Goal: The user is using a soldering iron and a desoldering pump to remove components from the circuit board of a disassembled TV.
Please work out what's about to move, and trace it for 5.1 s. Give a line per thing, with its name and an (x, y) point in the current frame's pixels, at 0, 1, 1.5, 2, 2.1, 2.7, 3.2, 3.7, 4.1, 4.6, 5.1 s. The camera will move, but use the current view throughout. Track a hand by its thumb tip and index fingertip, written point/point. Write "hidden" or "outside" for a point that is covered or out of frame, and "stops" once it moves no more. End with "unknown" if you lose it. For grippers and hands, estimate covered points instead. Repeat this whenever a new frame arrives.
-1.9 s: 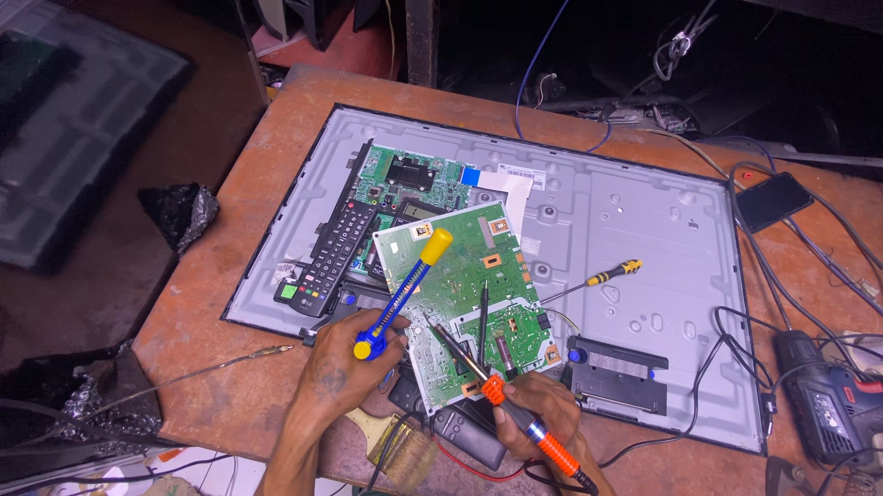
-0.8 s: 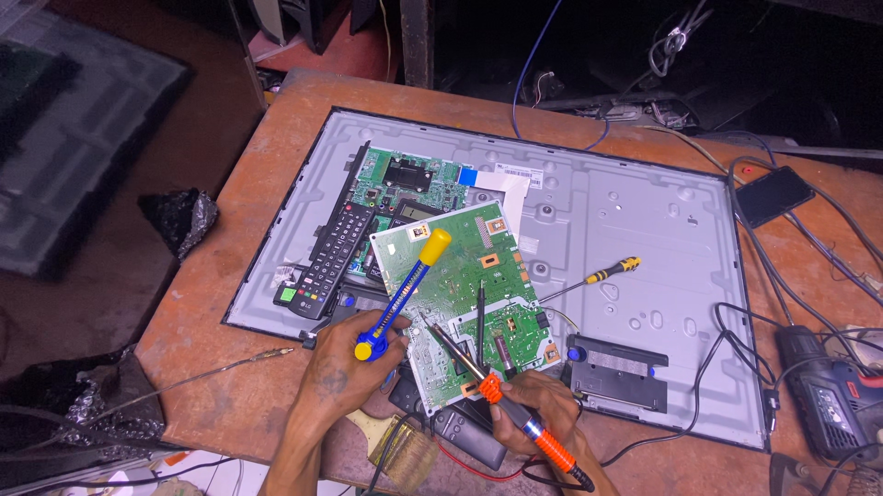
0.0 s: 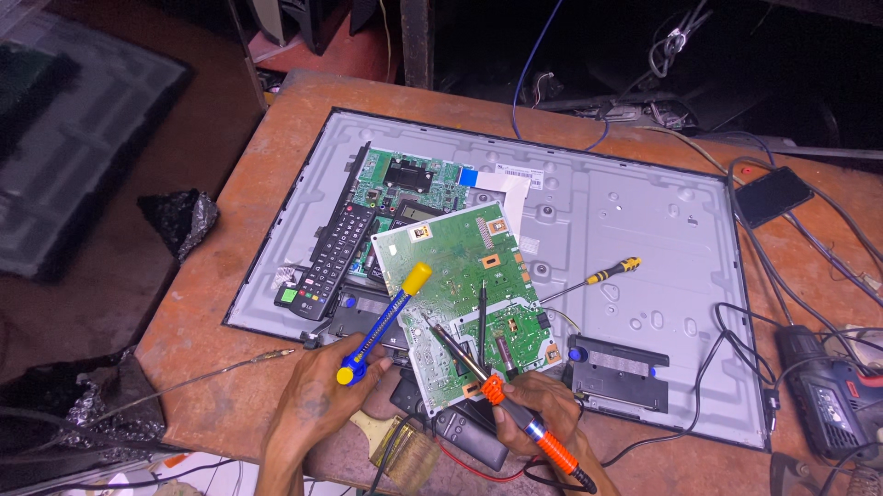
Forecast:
blue and yellow desoldering pump: (357, 361) (400, 413) (425, 419) (427, 421) (426, 427) (417, 410) (319, 316) (335, 284) (333, 280) stops
orange soldering iron: (499, 395) (559, 363) (570, 366) (552, 349) (520, 363) (561, 346) (500, 382) (492, 394) stops
left hand: (386, 361)/(375, 366) (383, 415)/(414, 397) (423, 425)/(442, 404) (427, 423)/(453, 399) (485, 468)/(470, 414) (449, 457)/(420, 398) (333, 377)/(337, 278) (358, 322)/(340, 246) (354, 321)/(337, 244) (349, 322)/(335, 245) (345, 320)/(332, 241)
right hand: (500, 407)/(506, 393) (566, 380)/(576, 360) (585, 390)/(587, 363) (561, 376)/(562, 348) (533, 391)/(529, 357) (570, 363)/(576, 344) (503, 399)/(513, 376) (491, 409)/(502, 393) (489, 414)/(496, 394) stops

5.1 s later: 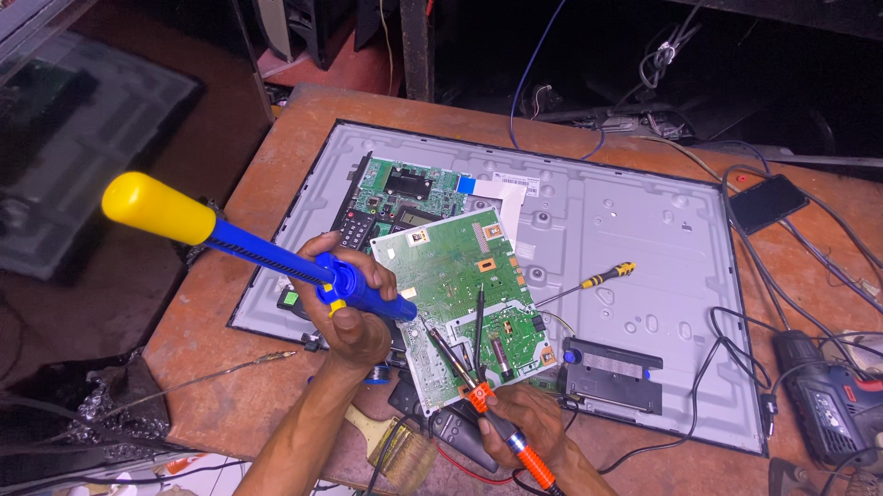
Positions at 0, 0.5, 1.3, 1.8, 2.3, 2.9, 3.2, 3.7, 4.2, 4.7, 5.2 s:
blue and yellow desoldering pump: (327, 277) (328, 274) (325, 275) (324, 275) (326, 276) (361, 314) (311, 350) (420, 450) (428, 462) (459, 454) (381, 389)
orange soldering iron: (484, 401) (485, 400) (482, 403) (481, 402) (481, 402) (494, 407) (505, 396) (579, 405) (532, 413) (482, 397) (597, 341)
left hand: (343, 317)/(333, 245) (347, 314)/(334, 243) (343, 316)/(331, 244) (341, 317)/(331, 244) (346, 317)/(332, 247) (399, 347)/(379, 282) (344, 396)/(312, 311) (411, 430)/(427, 416) (427, 441)/(447, 431) (472, 434)/(480, 433) (393, 402)/(377, 376)
right hand: (485, 419)/(491, 402) (486, 417)/(491, 400) (480, 422)/(489, 406) (480, 420)/(489, 405) (480, 420)/(489, 405) (494, 423)/(501, 413) (504, 413)/(514, 399) (598, 441)/(604, 396) (553, 445)/(552, 404) (494, 434)/(499, 390) (604, 377)/(624, 337)

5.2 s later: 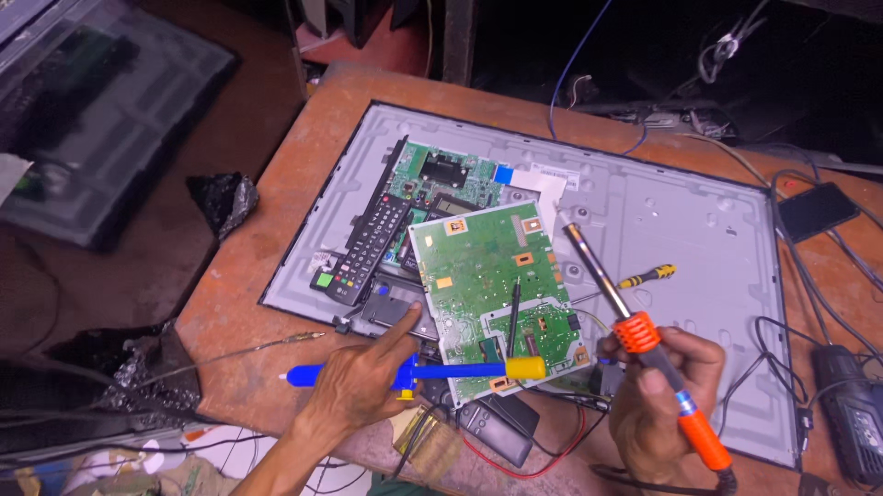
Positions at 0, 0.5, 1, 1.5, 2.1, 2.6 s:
blue and yellow desoldering pump: (410, 373) (394, 379) (409, 358) (402, 354) (409, 357) (386, 337)
orange soldering iron: (642, 340) (643, 342) (640, 345) (606, 334) (556, 329) (549, 344)
left hand: (421, 388)/(406, 360) (395, 353)/(399, 358) (405, 340)/(414, 340) (418, 357)/(410, 339) (408, 348)/(410, 342) (417, 353)/(398, 325)
right hand: (650, 378)/(670, 338) (652, 375)/(667, 339) (649, 377)/(662, 345) (612, 363)/(625, 333) (562, 360)/(574, 327) (552, 366)/(564, 341)

